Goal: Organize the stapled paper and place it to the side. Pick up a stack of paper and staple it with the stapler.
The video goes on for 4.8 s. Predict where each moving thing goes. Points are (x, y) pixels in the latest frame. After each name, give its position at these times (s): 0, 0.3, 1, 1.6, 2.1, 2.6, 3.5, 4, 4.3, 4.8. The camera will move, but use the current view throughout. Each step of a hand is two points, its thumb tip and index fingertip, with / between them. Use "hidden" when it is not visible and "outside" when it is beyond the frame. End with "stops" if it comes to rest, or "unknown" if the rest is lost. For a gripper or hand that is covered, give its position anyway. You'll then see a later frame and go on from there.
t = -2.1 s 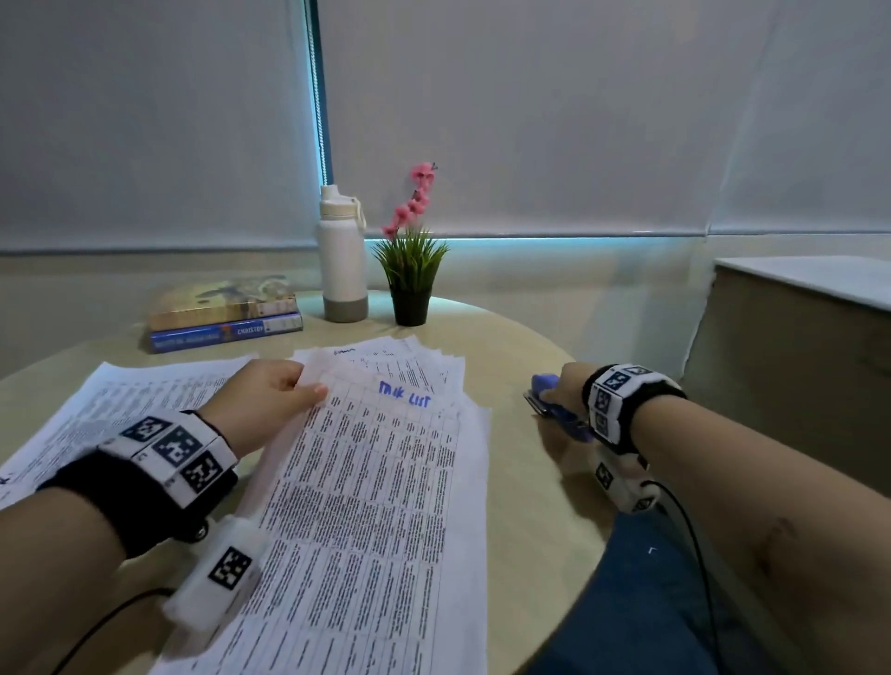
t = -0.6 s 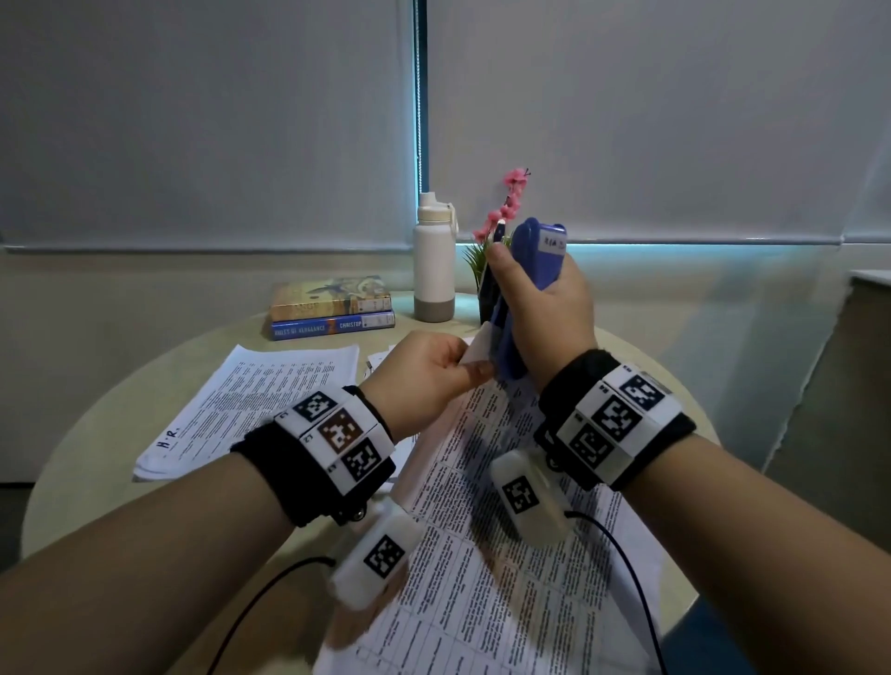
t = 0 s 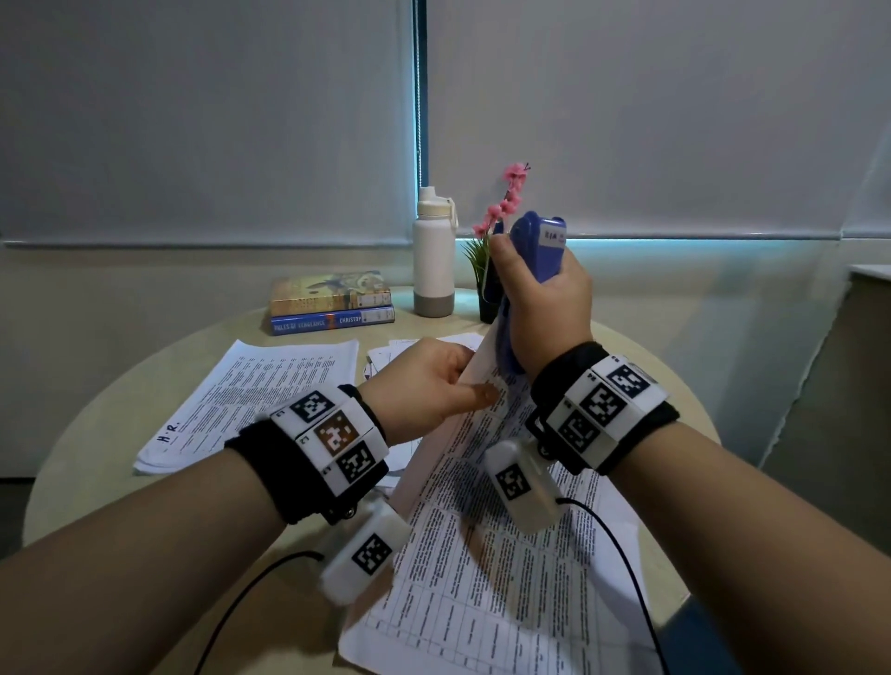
blue stapler: (529, 271) (586, 249) (658, 407) (654, 421) stops
papers labeled Task List in blue: (494, 522) (482, 512) (392, 469) (433, 441) (508, 352) (435, 357) (254, 370) stops
left hand: (508, 393)/(492, 394) (474, 375)/(481, 383) (345, 358)/(385, 359) (361, 343)/(387, 333) (423, 390)/(425, 366) unknown
right hand: (496, 234)/(510, 260) (593, 186)/(580, 211) (645, 406)/(667, 407) (584, 325)/(581, 353) (590, 337)/(586, 306) unknown

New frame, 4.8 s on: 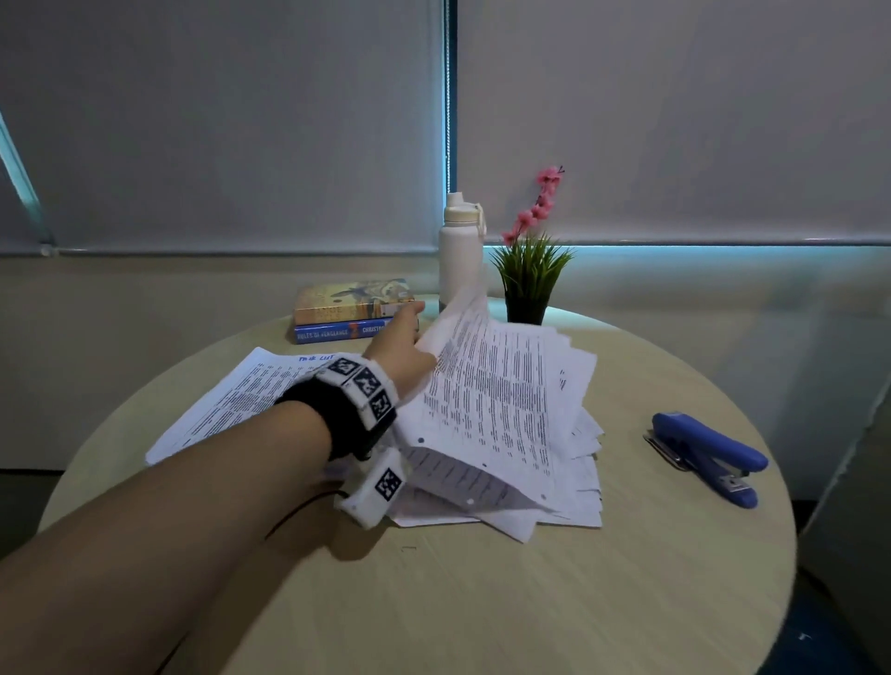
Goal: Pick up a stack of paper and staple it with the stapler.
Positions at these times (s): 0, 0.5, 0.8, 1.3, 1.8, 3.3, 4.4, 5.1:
blue stapler: (707, 455) (707, 455) (707, 455) (707, 455) (705, 456) (493, 347) (638, 447) (625, 404)
papers labeled H.R. in red: hidden (516, 384) (523, 427) (460, 492) (426, 510) (512, 503) (449, 465) (491, 510)

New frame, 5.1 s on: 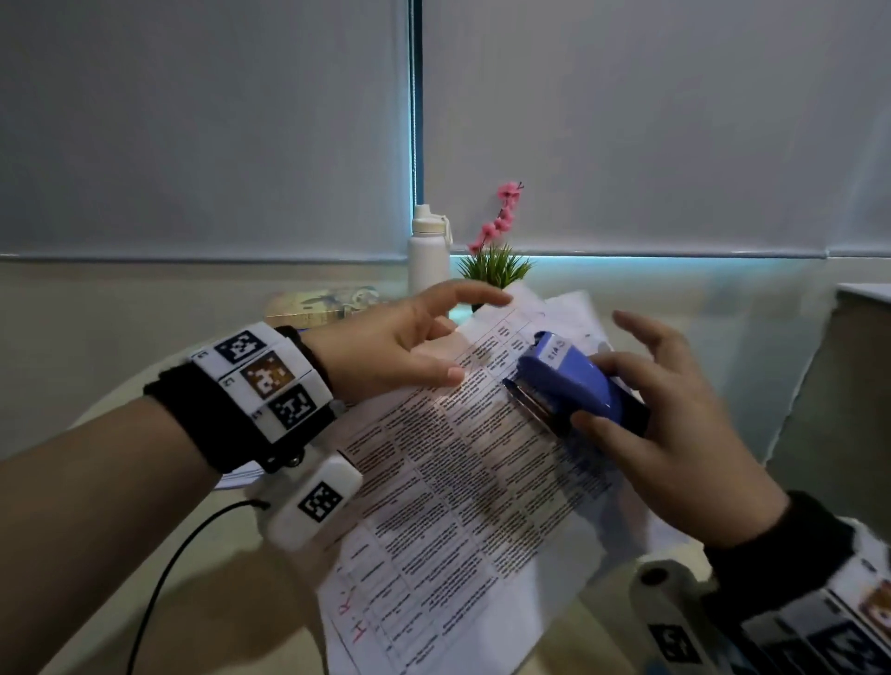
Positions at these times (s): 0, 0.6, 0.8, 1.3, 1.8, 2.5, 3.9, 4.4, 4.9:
blue stapler: (574, 387) (565, 374) (554, 377) (527, 366) (508, 370) (508, 368) outside outside outside
papers labeled H.R. in red: (466, 487) (478, 500) (478, 503) (471, 514) (464, 522) (475, 527) (359, 547) (352, 552) (347, 556)
left hand: (473, 378)/(512, 302) (481, 403)/(514, 349) (485, 408)/(514, 356) (484, 406)/(505, 360) (480, 411)/(504, 363) (482, 411)/(496, 367) (337, 502)/(361, 444) unknown
right hand: (574, 428)/(565, 385) (575, 404)/(552, 354) (567, 405)/(544, 355) (540, 393)/(523, 340) (531, 391)/(517, 338) (517, 388)/(504, 336) outside unknown

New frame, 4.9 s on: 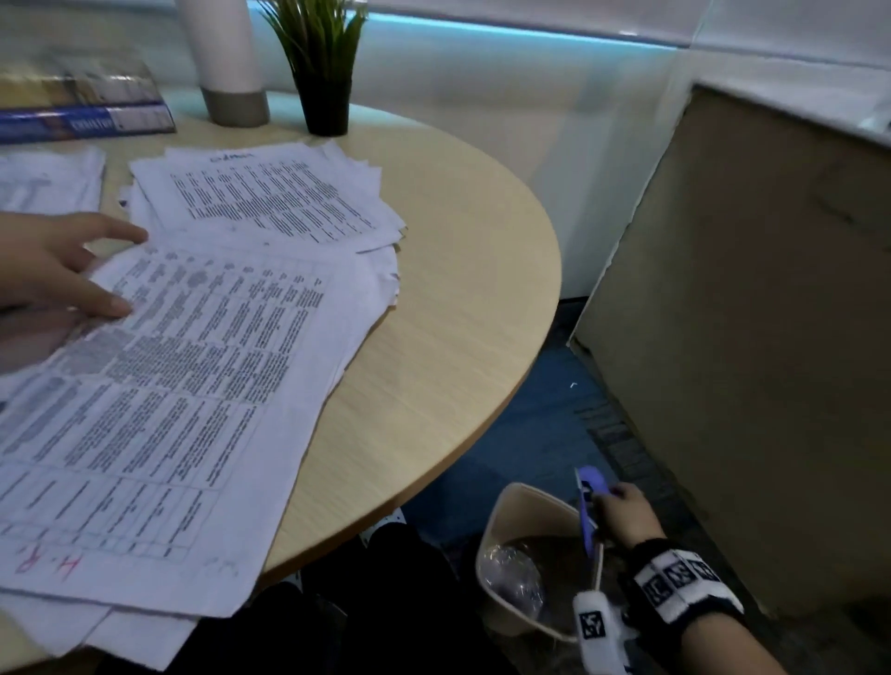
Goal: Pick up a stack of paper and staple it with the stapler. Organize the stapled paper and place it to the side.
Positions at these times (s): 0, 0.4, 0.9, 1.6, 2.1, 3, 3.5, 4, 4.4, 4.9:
blue stapler: (589, 508) (558, 106) (479, 216) hidden hidden hidden hidden hidden hidden hidden
papers labeled H.R. in red: (167, 404) (184, 390) (195, 369) (185, 187) (188, 64) (117, 22) (182, 66) (170, 82) (206, 123) (126, 41)
left hand: (78, 341)/(120, 251) (145, 313)/(145, 231) (135, 292)/(125, 210) outside outside unknown
right hand: (593, 495)/(601, 490) (578, 113)/(569, 60) (472, 192)/(479, 173) (282, 61)/(265, 45) (324, 87)/(327, 59) outside outside outside outside outside

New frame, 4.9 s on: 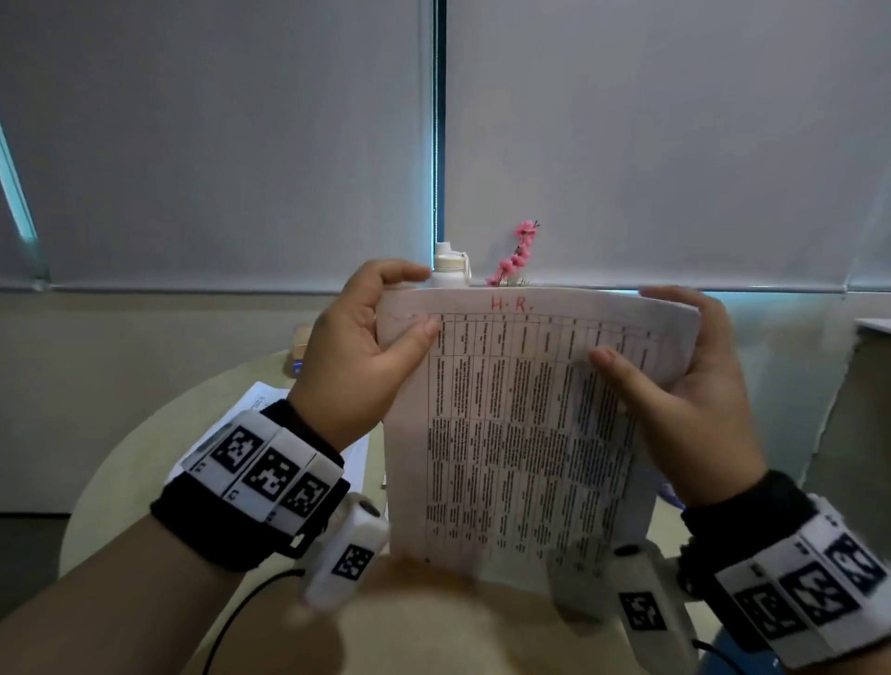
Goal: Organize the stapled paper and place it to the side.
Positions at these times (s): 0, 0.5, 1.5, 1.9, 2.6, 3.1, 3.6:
blue stapler: (668, 494) (668, 494) hidden hidden (650, 468) (686, 308) (569, 176)
papers labeled H.R. in red: (522, 438) (520, 437) (522, 444) (521, 427) (452, 411) (470, 411) (531, 420)
left hand: (435, 317)/(431, 270) (432, 314)/(427, 257) (455, 368)/(455, 351) (445, 366)/(452, 351) (412, 347)/(404, 335) (413, 355)/(420, 339) (501, 350)/(507, 353)
right hand: (596, 352)/(641, 301) (618, 324)/(646, 297) (594, 412)/(576, 393) (581, 409)/(570, 389) (627, 443)/(671, 463) (668, 294)/(674, 299) (535, 116)/(538, 135)

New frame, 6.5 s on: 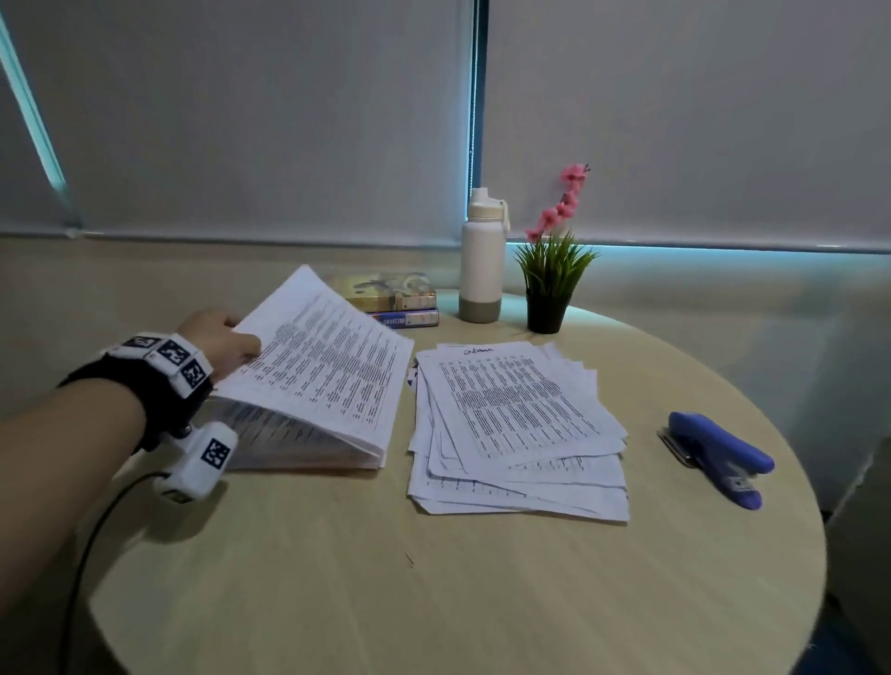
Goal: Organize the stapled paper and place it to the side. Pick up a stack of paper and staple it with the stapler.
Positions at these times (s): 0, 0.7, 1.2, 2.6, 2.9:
papers labeled admin in black: (515, 411) (515, 411) hidden (583, 482) (543, 474)

